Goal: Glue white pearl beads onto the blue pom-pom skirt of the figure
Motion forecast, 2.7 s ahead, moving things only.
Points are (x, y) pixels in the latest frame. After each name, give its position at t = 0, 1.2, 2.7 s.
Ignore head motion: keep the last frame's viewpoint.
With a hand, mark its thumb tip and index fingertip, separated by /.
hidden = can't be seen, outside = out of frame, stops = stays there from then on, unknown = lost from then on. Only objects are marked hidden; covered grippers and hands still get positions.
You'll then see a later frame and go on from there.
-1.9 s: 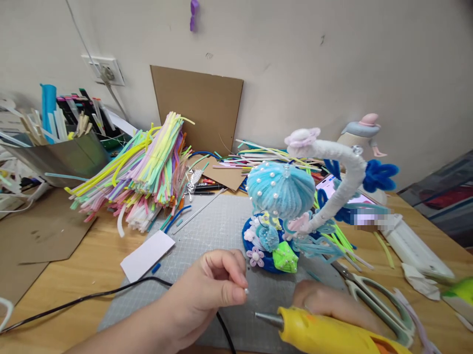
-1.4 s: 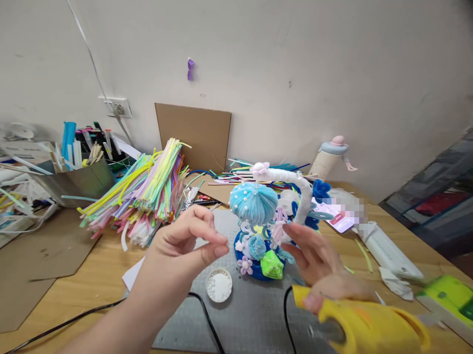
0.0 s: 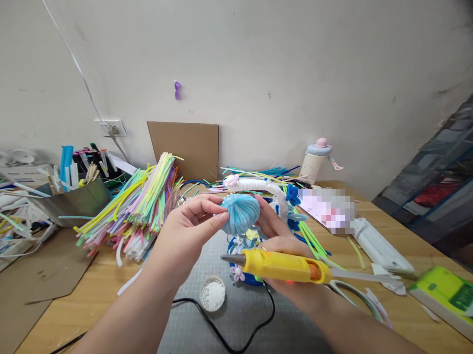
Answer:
left hand: (230, 212)/(226, 215) (228, 209)/(224, 211) (199, 215)/(196, 208)

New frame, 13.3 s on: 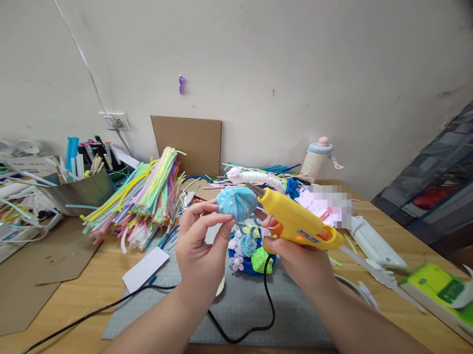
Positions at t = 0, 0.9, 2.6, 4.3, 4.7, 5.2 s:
yellow hot glue gun: (297, 222) (296, 224) (294, 228) (316, 255) (290, 237) (291, 217)
blue pipe-cleaner figure with pom-pom skirt: (245, 222) (245, 222) (245, 223) (244, 228) (252, 230) (255, 231)
left hand: (229, 221)/(232, 219) (227, 222)/(228, 218) (227, 218)/(228, 216) (227, 217)/(231, 222) (219, 223)/(226, 238) (220, 233)/(225, 244)
right hand: (268, 237)/(272, 228) (265, 240)/(268, 232) (263, 242)/(261, 229) (304, 267)/(306, 249) (288, 225)/(287, 225) (282, 212)/(274, 209)

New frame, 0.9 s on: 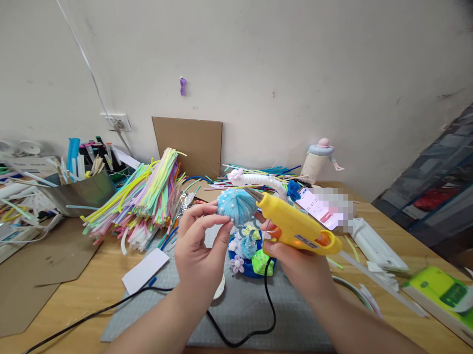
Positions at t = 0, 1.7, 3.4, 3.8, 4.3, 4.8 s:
yellow hot glue gun: (297, 226) (295, 231) (317, 258) (291, 239) (292, 218) (296, 233)
blue pipe-cleaner figure with pom-pom skirt: (245, 224) (246, 225) (244, 230) (252, 232) (256, 233) (257, 235)
left hand: (228, 224)/(229, 220) (228, 220)/(229, 217) (227, 218)/(232, 224) (219, 224)/(227, 239) (221, 234)/(225, 245) (224, 232)/(228, 237)
right hand: (266, 242)/(269, 234) (264, 244)/(262, 231) (305, 269)/(307, 251) (288, 227)/(288, 227) (282, 213)/(275, 211) (283, 233)/(284, 227)

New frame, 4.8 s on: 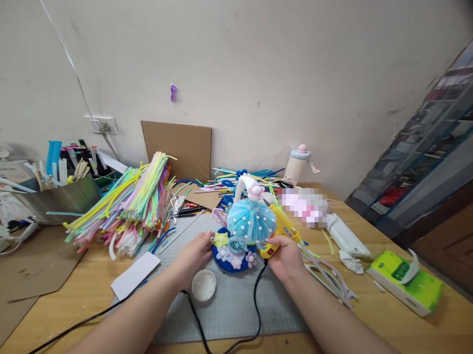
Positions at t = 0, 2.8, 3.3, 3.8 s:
yellow hot glue gun: (279, 228) (257, 296) (270, 273) hidden
blue pipe-cleaner figure with pom-pom skirt: (245, 232) (242, 222) stops
left hand: (216, 230)/(220, 236) (209, 260)/(211, 267) (215, 247)/(211, 244) (213, 253)/(212, 253)
right hand: (268, 229)/(269, 224) (255, 306)/(257, 301) (251, 280)/(247, 275) unknown

